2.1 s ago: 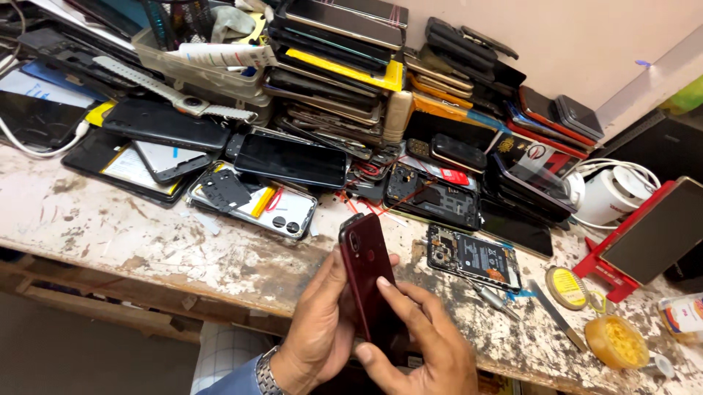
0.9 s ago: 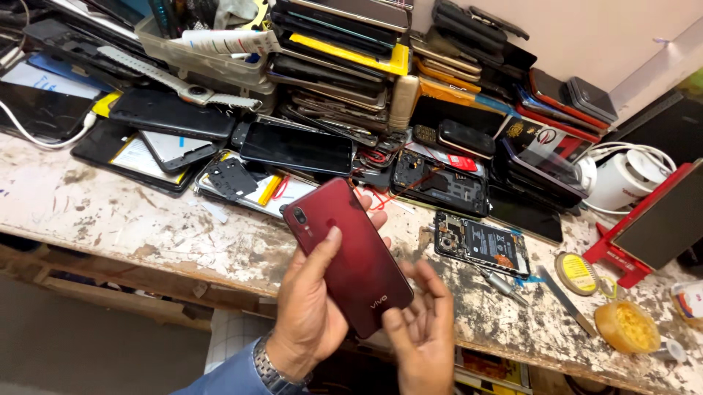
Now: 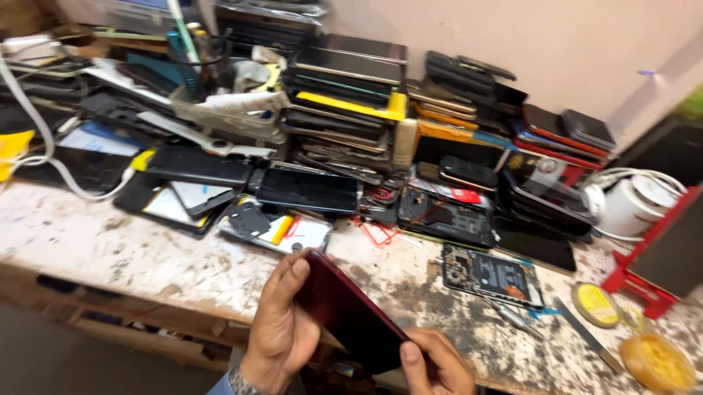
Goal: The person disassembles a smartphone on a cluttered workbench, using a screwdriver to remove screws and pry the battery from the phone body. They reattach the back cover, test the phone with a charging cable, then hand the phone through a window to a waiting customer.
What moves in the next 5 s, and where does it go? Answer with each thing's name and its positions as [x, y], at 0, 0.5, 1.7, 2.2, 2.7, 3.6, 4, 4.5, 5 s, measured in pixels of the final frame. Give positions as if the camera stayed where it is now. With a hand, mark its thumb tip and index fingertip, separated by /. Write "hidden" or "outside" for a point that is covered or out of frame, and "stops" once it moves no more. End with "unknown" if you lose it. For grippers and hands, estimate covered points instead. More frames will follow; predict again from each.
maroon Vivo smartphone: [349, 315] [339, 327] [360, 297] [360, 299] [361, 300] [366, 325] [387, 334] [381, 341] [364, 313]
left hand: [303, 265]/[317, 249] [293, 272]/[300, 263] [361, 288]/[360, 269] unknown
right hand: [405, 342]/[399, 335] [393, 344]/[388, 336] [395, 301]/[400, 285] unknown

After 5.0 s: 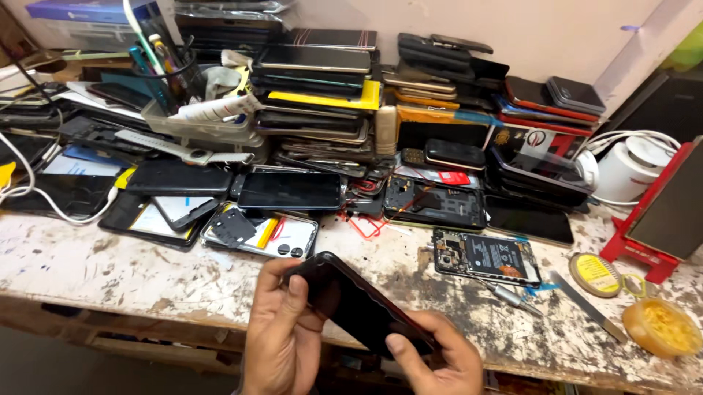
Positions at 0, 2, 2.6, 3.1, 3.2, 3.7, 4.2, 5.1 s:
maroon Vivo smartphone: [358, 307] [190, 298] [67, 235] [82, 224] [76, 229] [88, 257] [43, 259] [26, 263]
white charging cable: [31, 189] [31, 189] [31, 189] [31, 189] [31, 189] outside outside outside
left hand: [300, 285]/[300, 265] [227, 308]/[232, 278] [87, 237]/[95, 222] [101, 227]/[109, 218] [93, 233]/[101, 221] [97, 262]/[118, 236] [22, 262]/[45, 228] [4, 265]/[28, 228]
right hand: [390, 333]/[398, 309] [270, 300]/[275, 291] [265, 312]/[259, 282] [281, 295]/[271, 274] [258, 280]/[253, 264] [148, 171]/[136, 173] [104, 262]/[105, 248] [97, 244]/[96, 224]

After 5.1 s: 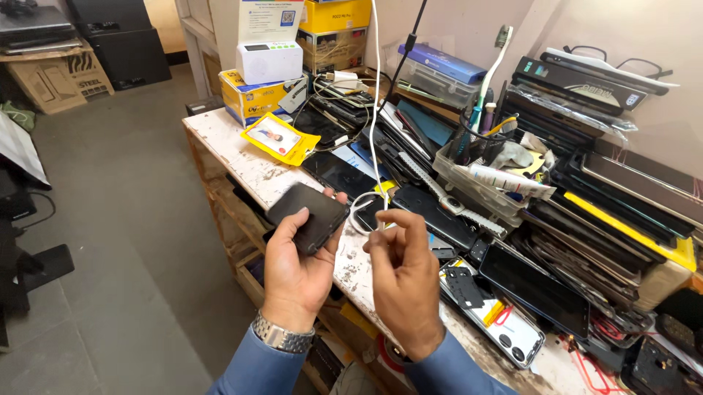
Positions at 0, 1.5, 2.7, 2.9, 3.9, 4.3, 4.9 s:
maroon Vivo smartphone: [309, 216] [389, 282] [392, 287] [390, 287] [388, 284] [384, 276] [384, 277]
white charging cable: [376, 170] [400, 184] [404, 188] [404, 190] [420, 192] [440, 185] [447, 190]
left hand: [302, 211]/[321, 192] [381, 282]/[380, 271] [384, 293]/[382, 275] [384, 292]/[388, 276] [380, 293]/[373, 275] [368, 280]/[377, 273] [364, 283]/[379, 276]
right hand: [370, 237]/[376, 222] [399, 298]/[414, 279] [400, 302]/[420, 286] [398, 302]/[415, 296] [458, 301]/[506, 281] [432, 303]/[434, 285] [443, 302]/[442, 288]

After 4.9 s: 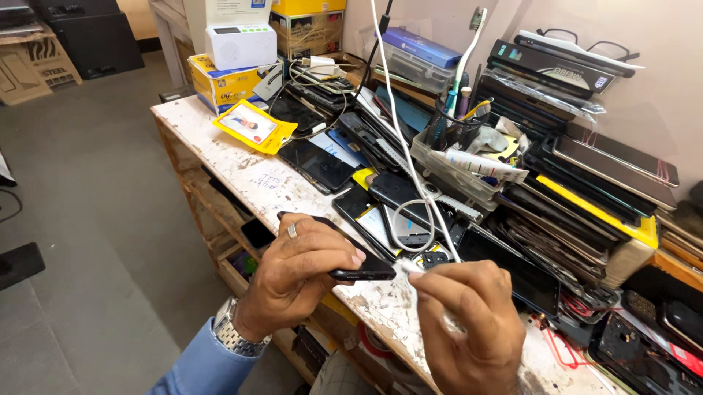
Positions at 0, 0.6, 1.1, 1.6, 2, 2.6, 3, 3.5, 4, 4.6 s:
maroon Vivo smartphone: [358, 263] [355, 244] [383, 253] [349, 248] [343, 252] [346, 246] [330, 277] [313, 356] [321, 358] [324, 362]
white charging cable: [411, 170] [363, 87] [359, 142] [380, 170] [380, 181] [383, 181] [385, 184] [374, 216] [368, 220] [363, 219]
left hand: [339, 270]/[352, 262] [369, 257]/[397, 215] [341, 261]/[395, 233] [352, 257]/[379, 230] [340, 257]/[371, 232] [354, 261]/[377, 237] [333, 297]/[357, 271] [322, 367]/[342, 338] [328, 371]/[345, 338] [326, 376]/[344, 335]
right hand: [418, 286]/[416, 272] [368, 258]/[359, 262] [396, 264]/[374, 302] [411, 295]/[414, 276] [399, 299]/[404, 283] [398, 297]/[404, 281] [396, 308]/[403, 294] [374, 364]/[364, 344] [369, 364]/[356, 345] [354, 371]/[344, 354]

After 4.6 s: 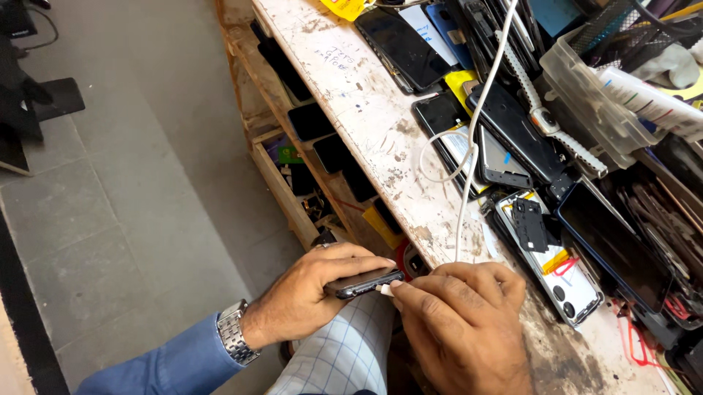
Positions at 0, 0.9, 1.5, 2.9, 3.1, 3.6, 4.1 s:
maroon Vivo smartphone: [364, 282] [371, 282] [362, 269] [483, 319] [454, 297] [395, 291] [496, 347]
white charging cable: [471, 137] [484, 146] [475, 138] [527, 131] [494, 138] [363, 28] [363, 28]
left hand: [362, 296]/[392, 262] [343, 286]/[387, 253] [332, 287]/[382, 244] [453, 335]/[546, 299] [431, 311]/[504, 282] [386, 295]/[433, 278] [460, 361]/[501, 372]
right hand: [400, 305]/[397, 288] [418, 314]/[418, 297] [430, 302]/[431, 286] [475, 303]/[495, 280] [452, 302]/[458, 281] [450, 329]/[461, 303] outside

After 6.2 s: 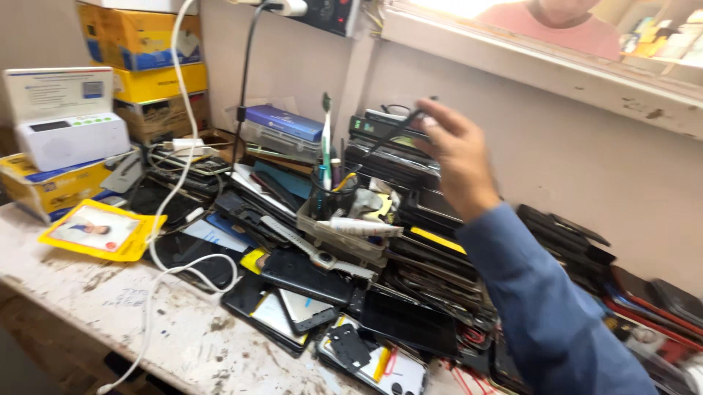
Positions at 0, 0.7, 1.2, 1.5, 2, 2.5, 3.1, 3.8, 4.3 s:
black tweezers: [393, 134] outside outside outside outside outside outside outside outside
right hand: [431, 125]/[429, 102] outside outside outside outside outside outside outside outside

